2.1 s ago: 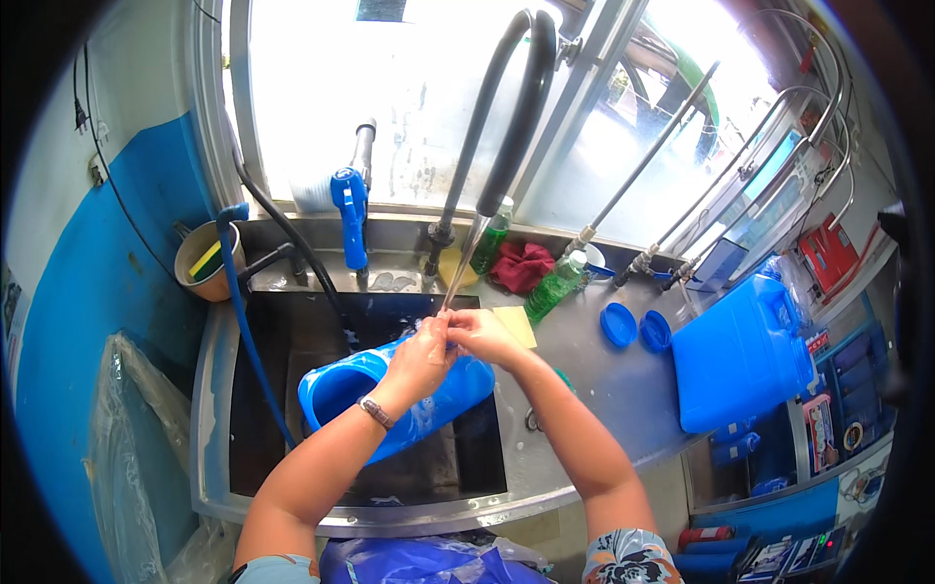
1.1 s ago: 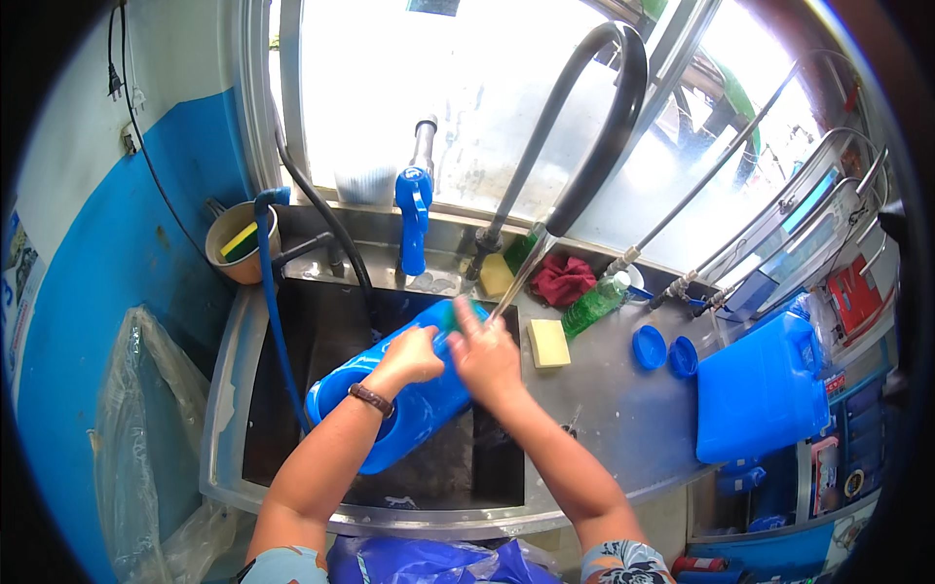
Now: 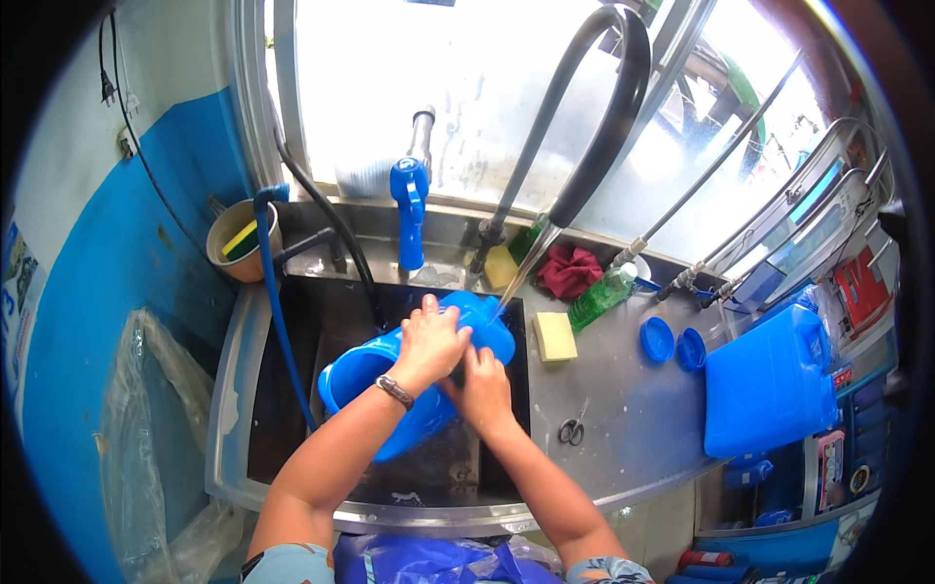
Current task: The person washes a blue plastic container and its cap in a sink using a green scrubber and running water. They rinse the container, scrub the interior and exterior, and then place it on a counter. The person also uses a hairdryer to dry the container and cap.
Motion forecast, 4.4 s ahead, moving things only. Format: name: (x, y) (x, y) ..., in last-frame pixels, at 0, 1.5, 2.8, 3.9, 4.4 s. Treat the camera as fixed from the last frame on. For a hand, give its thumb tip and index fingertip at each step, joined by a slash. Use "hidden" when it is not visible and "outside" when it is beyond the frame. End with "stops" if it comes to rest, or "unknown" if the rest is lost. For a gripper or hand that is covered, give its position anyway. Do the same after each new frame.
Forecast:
blue plastic water container: (413, 377) (395, 376) (386, 395) (394, 390) (397, 387)
green scrub brush: hidden (523, 392) (564, 414) stops
small clear cap: hidden hidden (487, 306) (479, 329) (481, 326)
left hand: (467, 331)/(448, 322) (415, 323)/(403, 305) (415, 377)/(411, 329) (427, 369)/(428, 323) (432, 368)/(432, 324)
right hand: (448, 376)/(464, 344) (520, 419)/(529, 387) (493, 296)/(473, 294) (490, 348)/(474, 333) (471, 333)/(480, 321)

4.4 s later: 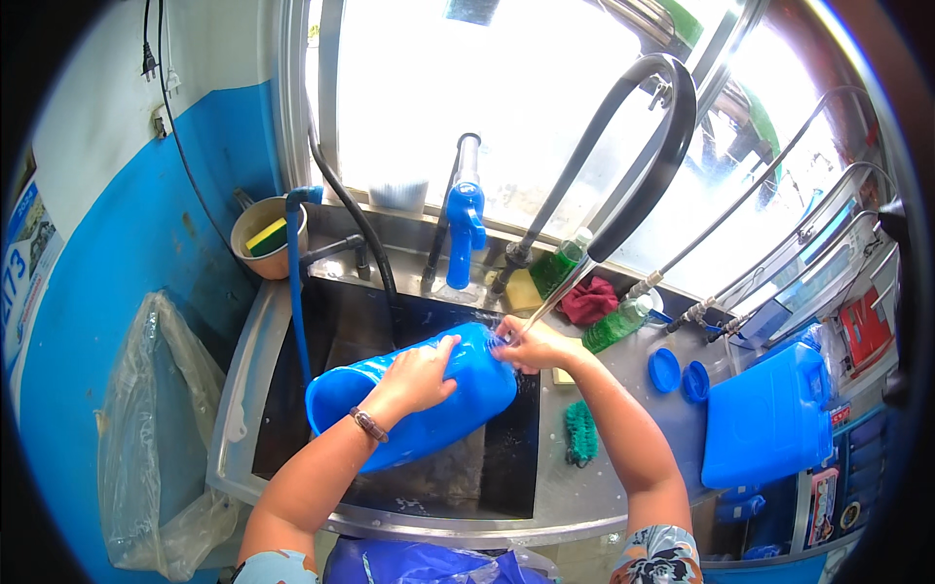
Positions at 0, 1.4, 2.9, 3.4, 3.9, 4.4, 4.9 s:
blue plastic water container: (415, 397) (390, 404) (442, 394) (441, 393) (407, 387) (416, 393) (413, 395)
green scrub brush: (580, 432) (582, 409) (492, 336) (512, 301) (512, 340) (521, 323) (507, 339)
small clear cap: (501, 345) (375, 492) (358, 366) (354, 360) (308, 371) (325, 412) (311, 396)
left hand: (451, 382)/(454, 338) (388, 415)/(382, 376) (468, 395)/(445, 377) (466, 397)/(436, 377) (424, 378)/(397, 355) (432, 378)/(401, 372) (429, 395)/(401, 381)
right hand: (492, 351)/(500, 339) (569, 422)/(599, 386) (499, 333)/(489, 331) (490, 341)/(491, 342) (504, 349)/(516, 306) (516, 322)/(535, 308) (504, 345)/(504, 311)

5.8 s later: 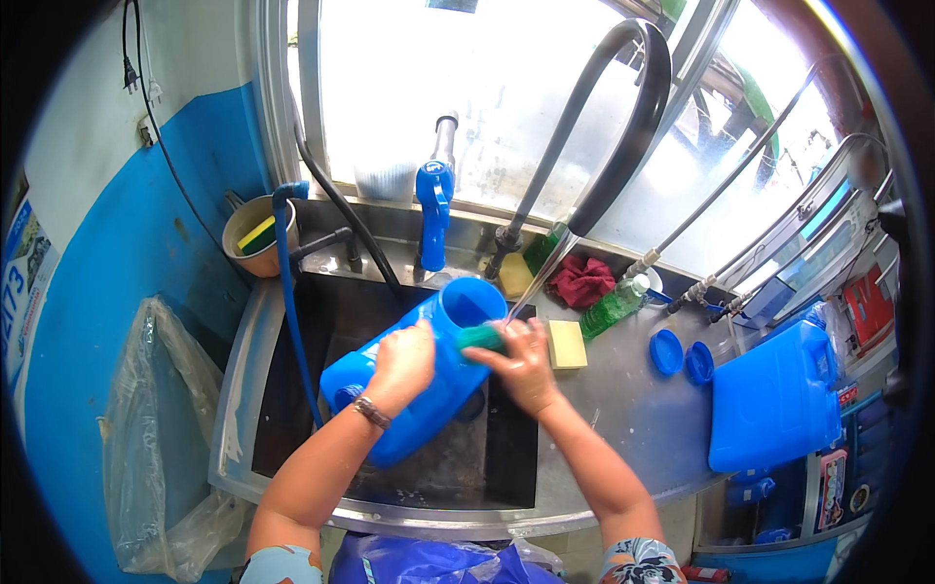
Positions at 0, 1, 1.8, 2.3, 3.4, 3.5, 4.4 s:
blue plastic water container: (416, 372) (423, 389) (418, 372) (423, 376) (409, 384) (407, 380) (443, 384)
green scrub brush: (481, 340) (497, 322) (517, 335) (571, 368) (578, 422) (578, 422) hidden
small clear cap: (348, 397) (312, 376) (322, 373) (332, 385) hidden hidden (520, 434)
left hand: (417, 350)/(416, 340) (432, 387)/(403, 354) (424, 346)/(393, 332) (405, 355)/(404, 347) (414, 355)/(397, 335) (412, 350)/(392, 333) (483, 416)/(493, 395)
right hand: (497, 358)/(469, 350) (504, 335)/(489, 305) (508, 351)/(515, 319) (566, 382)/(581, 355) (525, 312)/(525, 322) (566, 344)/(568, 338) (488, 355)/(491, 359)

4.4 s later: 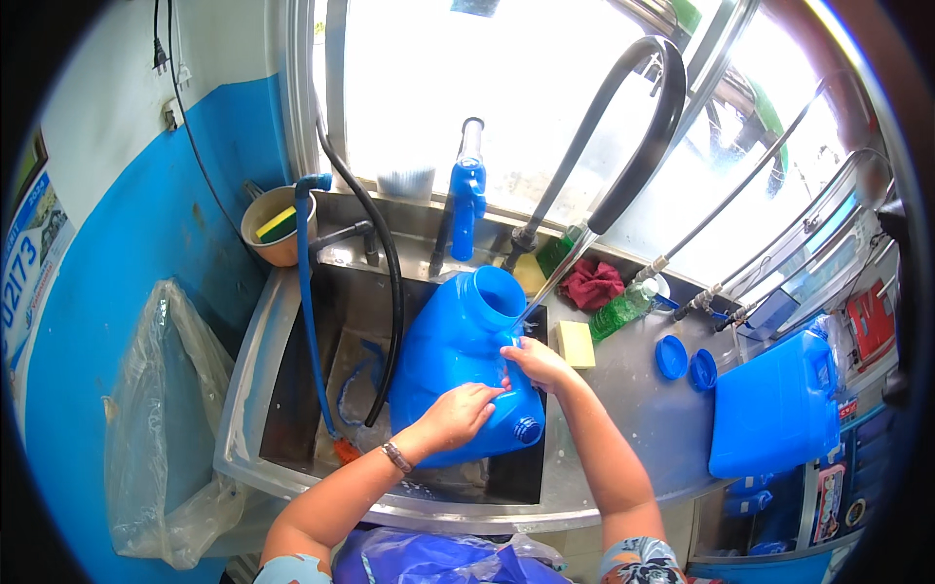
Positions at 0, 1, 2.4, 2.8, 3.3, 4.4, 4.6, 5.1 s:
blue plastic water container: (465, 368) (550, 436) (634, 429) (634, 429) (634, 429) (634, 429) (634, 429) (596, 431)
green scrub brush: hidden hidden (605, 321) (609, 333) (556, 310) (545, 313) (551, 310) (508, 297)
pale yellow sponge: (576, 343) (576, 343) (576, 343) (574, 344) (512, 336) (492, 269) (489, 259) (479, 257)
left hand: (492, 409)/(502, 390) (503, 326)/(494, 313) (535, 338)/(521, 349) (542, 343)/(556, 340) (514, 325)/(507, 334) (497, 348)/(491, 347) (476, 260)/(469, 255) (477, 336)/(486, 343)
right hand: (499, 351)/(501, 355) (649, 483)/(647, 471) (613, 320)/(634, 292) (620, 317)/(633, 300) (567, 299)/(583, 280) (552, 302)/(567, 280) (553, 297)/(567, 276) (522, 322)/(511, 275)

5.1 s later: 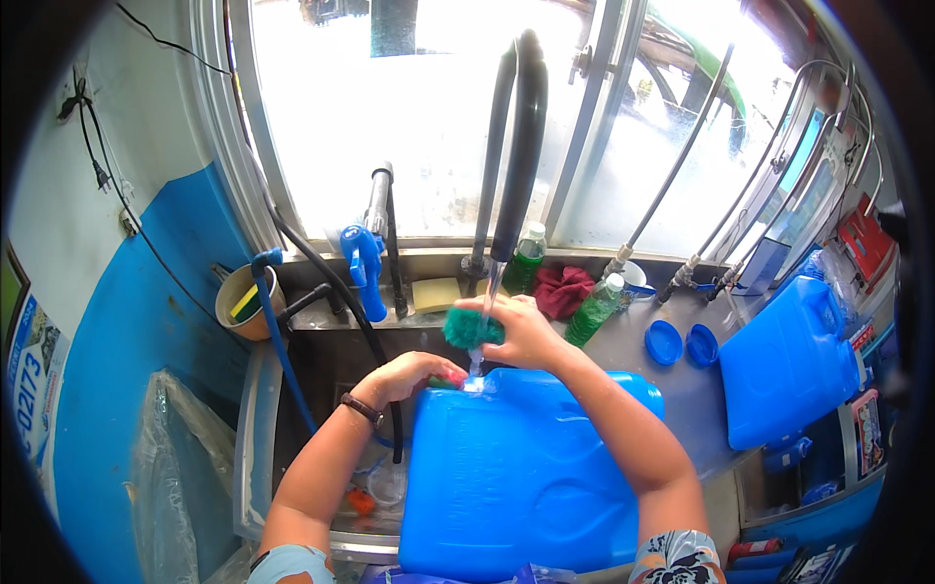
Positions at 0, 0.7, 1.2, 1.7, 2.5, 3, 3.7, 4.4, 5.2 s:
blue plastic water container: (523, 470) (513, 463) (520, 464) (514, 473) (534, 465) (544, 459) (568, 458) stops
green scrub brush: (472, 327) (467, 364) (470, 358) (457, 364) (451, 368) (464, 323) (498, 345) (500, 347) (491, 359)
left hand: (447, 372)/(460, 377) (446, 377)/(453, 359) (449, 377)/(446, 359) (441, 377)/(428, 347) (431, 382)/(432, 337) (430, 376)/(447, 345) (475, 370)/(481, 375) stops
right hand: (482, 351)/(460, 309) (481, 378)/(448, 355) (485, 374)/(457, 351) (470, 377)/(441, 362) (471, 370)/(438, 369) (460, 373)/(448, 373) (516, 356)/(484, 329) (514, 361)/(481, 350) (506, 366)/(473, 359)

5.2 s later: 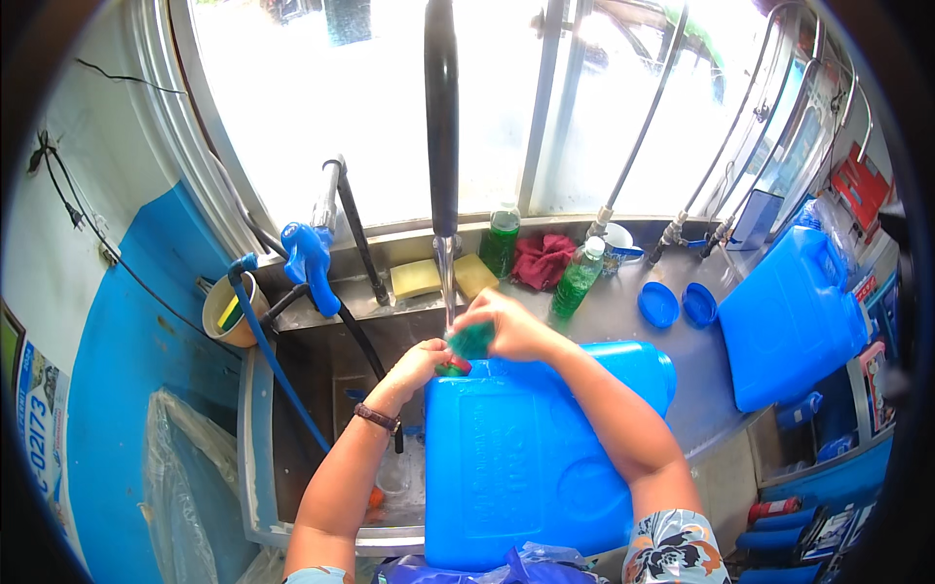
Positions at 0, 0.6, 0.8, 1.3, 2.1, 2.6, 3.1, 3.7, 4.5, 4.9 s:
blue plastic water container: (538, 453) (542, 449) (548, 440) (563, 367) (456, 384) (453, 379) (383, 377) (407, 420) (444, 408) (436, 449)
green scrub brush: (470, 339) (542, 329) stops
left hand: (453, 351)/(461, 353) (470, 356)/(462, 360) (473, 334)/(466, 343) (477, 288)/(481, 281) (344, 352)/(356, 355) (343, 409)/(363, 397) (237, 353)/(261, 336) (290, 344)/(299, 346) (358, 414)/(354, 412) (327, 413)/(317, 415)
right hand: (489, 344)/(453, 340) (630, 341)/(637, 312) (666, 421)/(661, 426) (662, 418)/(673, 404) (548, 382)/(555, 362) (530, 379)/(533, 339) (521, 381)/(527, 354) (480, 467)/(475, 457) (522, 430)/(513, 389) (487, 476)/(464, 441)

